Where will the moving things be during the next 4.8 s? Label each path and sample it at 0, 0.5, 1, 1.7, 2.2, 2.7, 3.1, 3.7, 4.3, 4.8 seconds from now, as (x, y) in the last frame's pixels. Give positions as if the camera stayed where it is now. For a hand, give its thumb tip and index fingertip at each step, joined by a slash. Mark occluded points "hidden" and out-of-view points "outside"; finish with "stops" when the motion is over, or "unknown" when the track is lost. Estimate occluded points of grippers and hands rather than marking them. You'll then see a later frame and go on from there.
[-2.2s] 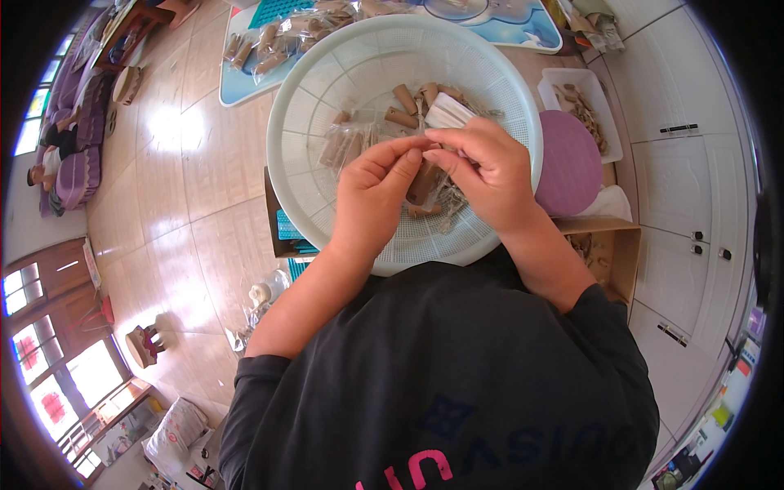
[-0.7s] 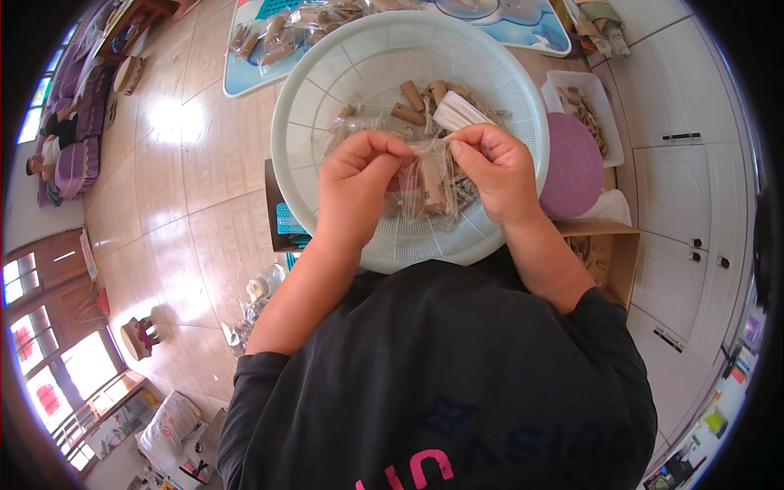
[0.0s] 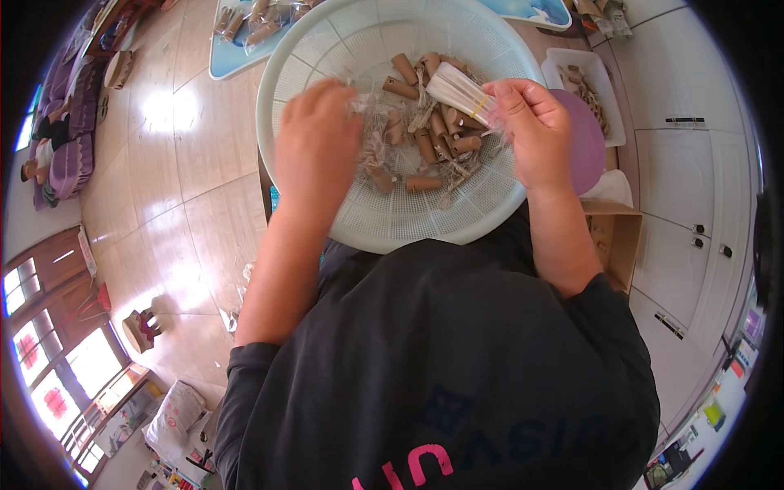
wooden whistle with cord: hidden hidden (432, 154) (446, 142) (423, 131) (441, 134) (452, 133) (520, 85) (495, 88) (492, 94)
left hand: (349, 113)/(350, 91) (439, 164)/(442, 156) (434, 145)/(432, 139) (456, 164)/(460, 131) (438, 146)/(425, 109) (429, 147)/(434, 122) (436, 140)/(440, 120) (432, 79)/(415, 62) (491, 97)/(485, 63) (473, 85)/(478, 70)
right hand: (500, 85)/(485, 89) (498, 93)/(485, 94) (462, 134)/(459, 125) (501, 101)/(496, 102) (459, 140)/(457, 129) (460, 144)/(462, 120) (473, 137)/(466, 125) (532, 93)/(506, 91) (521, 95)/(498, 84) (515, 98)/(496, 90)

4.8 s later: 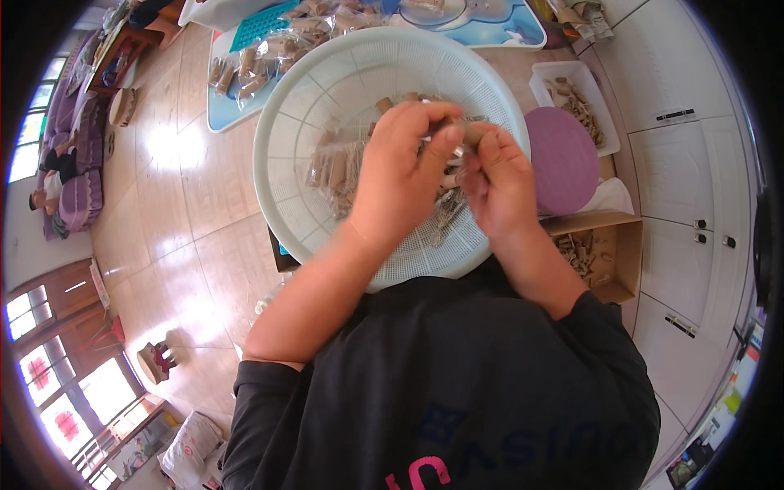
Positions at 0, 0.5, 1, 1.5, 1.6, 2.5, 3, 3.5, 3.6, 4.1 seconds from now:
wooden whistle with cord: (468, 132) (489, 113) (471, 118) (444, 134) (444, 135) (431, 171) (405, 186) (399, 187) (397, 189) (408, 194)
small clear plastic bag: hidden hidden (385, 142) (390, 159) (393, 162) (408, 210) (403, 205) (402, 189) (402, 190) (408, 195)
left hand: (445, 131)/(449, 114) (436, 122)/(417, 111) (380, 123)/(376, 125) (372, 155)/(370, 156) (374, 160)/(372, 158) (413, 193)/(423, 183) (406, 186)/(416, 170) (401, 170)/(409, 150) (399, 168)/(407, 150) (397, 161)/(404, 152)
right hand: (490, 134)/(471, 128) (513, 121)/(493, 113) (496, 124)/(484, 113) (469, 136)/(460, 119) (466, 139)/(457, 121) (448, 170)/(441, 158) (435, 180)/(426, 169) (442, 159)/(443, 143) (430, 174)/(430, 155) (432, 177)/(429, 171)

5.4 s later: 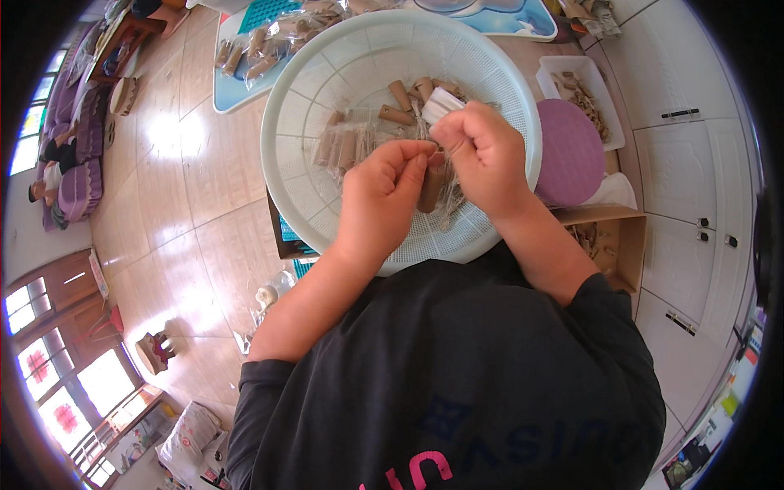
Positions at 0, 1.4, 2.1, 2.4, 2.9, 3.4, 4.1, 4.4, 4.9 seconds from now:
wooden whistle with cord: (430, 187) (418, 180) (365, 161) (364, 149) hidden hidden hidden hidden hidden
small clear plastic bag: (432, 187) (422, 178) (367, 162) (365, 152) hidden hidden hidden hidden hidden
rubber-banded bundle of plastic bags: (448, 110) (448, 110) (448, 110) (448, 110) (452, 120) (470, 117) (471, 132) stops
left hand: (422, 156)/(430, 150) (388, 157)/(403, 154) (344, 140)/(342, 130) (331, 137)/(324, 119) (396, 151)/(398, 139) (413, 158)/(411, 155) (436, 146)/(424, 146) (437, 112)/(425, 113) (422, 83)/(420, 74)
right hand: (437, 132)/(440, 129) (456, 139)/(446, 144) (494, 137)/(491, 130) (488, 181)/(494, 180) (487, 149)/(494, 143) (521, 128)/(516, 129) (537, 193)/(535, 188) (531, 193)/(530, 193) (519, 211)/(529, 199)

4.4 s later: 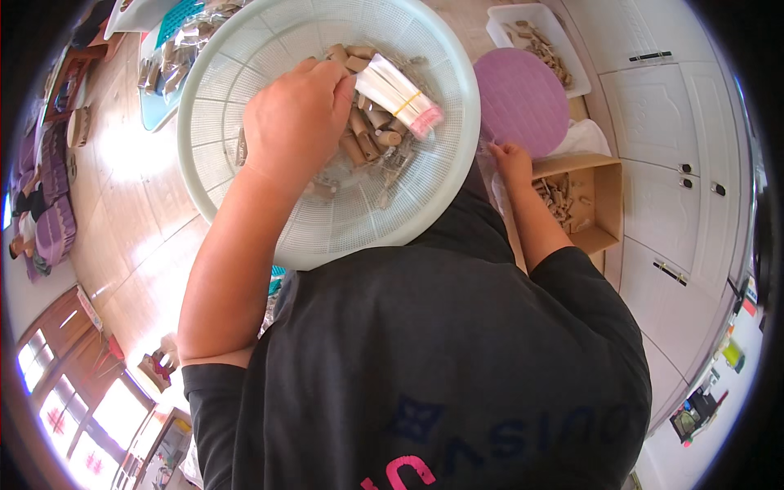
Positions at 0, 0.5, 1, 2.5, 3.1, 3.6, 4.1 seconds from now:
wooden whistle with cord: hidden hidden hidden hidden (357, 102) (370, 109) (390, 76)
rubber-banded bundle of plastic bags: (399, 96) (399, 96) (406, 99) (353, 40) stops
left hand: (348, 80)/(336, 85) (335, 52)/(335, 43) (384, 74)/(391, 61) (332, 91)/(336, 79) (375, 113)/(376, 92) (360, 103)/(374, 104) (347, 25)/(337, 40)
right hand: (493, 150)/(493, 150) (484, 170)/(494, 156) (494, 134)/(500, 125) (386, 89)/(376, 57) (405, 53)/(403, 41) (386, 116)/(376, 90) (408, 82)/(404, 65)

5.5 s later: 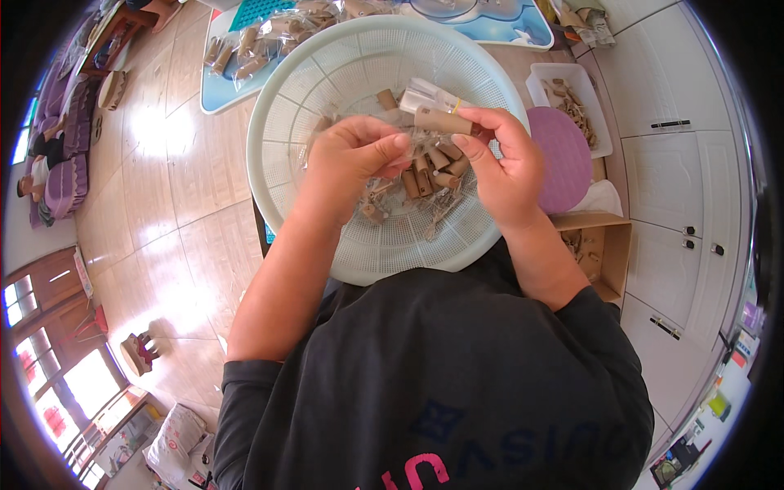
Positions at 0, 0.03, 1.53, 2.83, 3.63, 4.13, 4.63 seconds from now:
wooden whistle with cord: (443, 121) (442, 123) (427, 150) (420, 143) stops
small clear plastic bag: (390, 142) (387, 143) (406, 199) (403, 189) (405, 185) (405, 185) (410, 189)
left hand: (403, 136)/(395, 137) (405, 138)/(399, 137) (416, 164)/(425, 172) (413, 154)/(421, 160) (408, 152)/(424, 160) (416, 157)/(429, 160) (416, 158)/(431, 156)
right hand: (462, 135)/(467, 112) (459, 136)/(464, 114) (457, 167)/(441, 138) (450, 164)/(446, 144) (446, 168)/(439, 148) (448, 163)/(442, 144) (459, 137)/(461, 125)

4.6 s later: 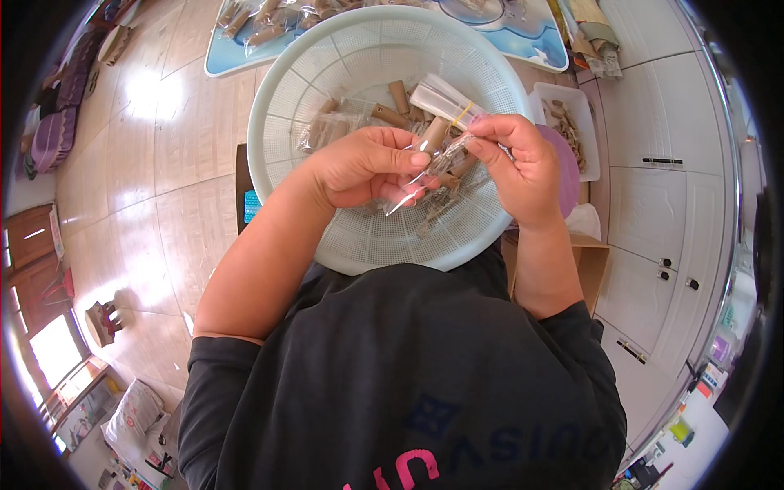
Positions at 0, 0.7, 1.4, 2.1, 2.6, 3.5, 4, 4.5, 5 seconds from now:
wooden whistle with cord: (432, 137) (433, 154) (431, 136) (412, 147) (415, 147) (424, 147) (429, 165) (421, 162) (422, 164)
small clear plastic bag: (413, 184) (411, 199) (410, 170) (401, 173) (415, 152) (414, 152) (429, 166) (423, 162) (422, 162)
left hand: (425, 153)/(437, 155) (426, 180)/(450, 183) (432, 152)/(434, 138) (422, 137)/(426, 134) (415, 124)/(426, 118) (408, 121)/(413, 121) (419, 142)/(425, 138) (409, 128)/(413, 127) (407, 128)/(411, 128)
right hand: (472, 140)/(476, 129) (466, 139)/(472, 132) (457, 149)/(463, 143) (439, 148)/(437, 132) (458, 132)/(451, 112) (442, 127)/(446, 110) (500, 89)/(493, 95) (449, 130)/(446, 130) (452, 129)/(446, 132)

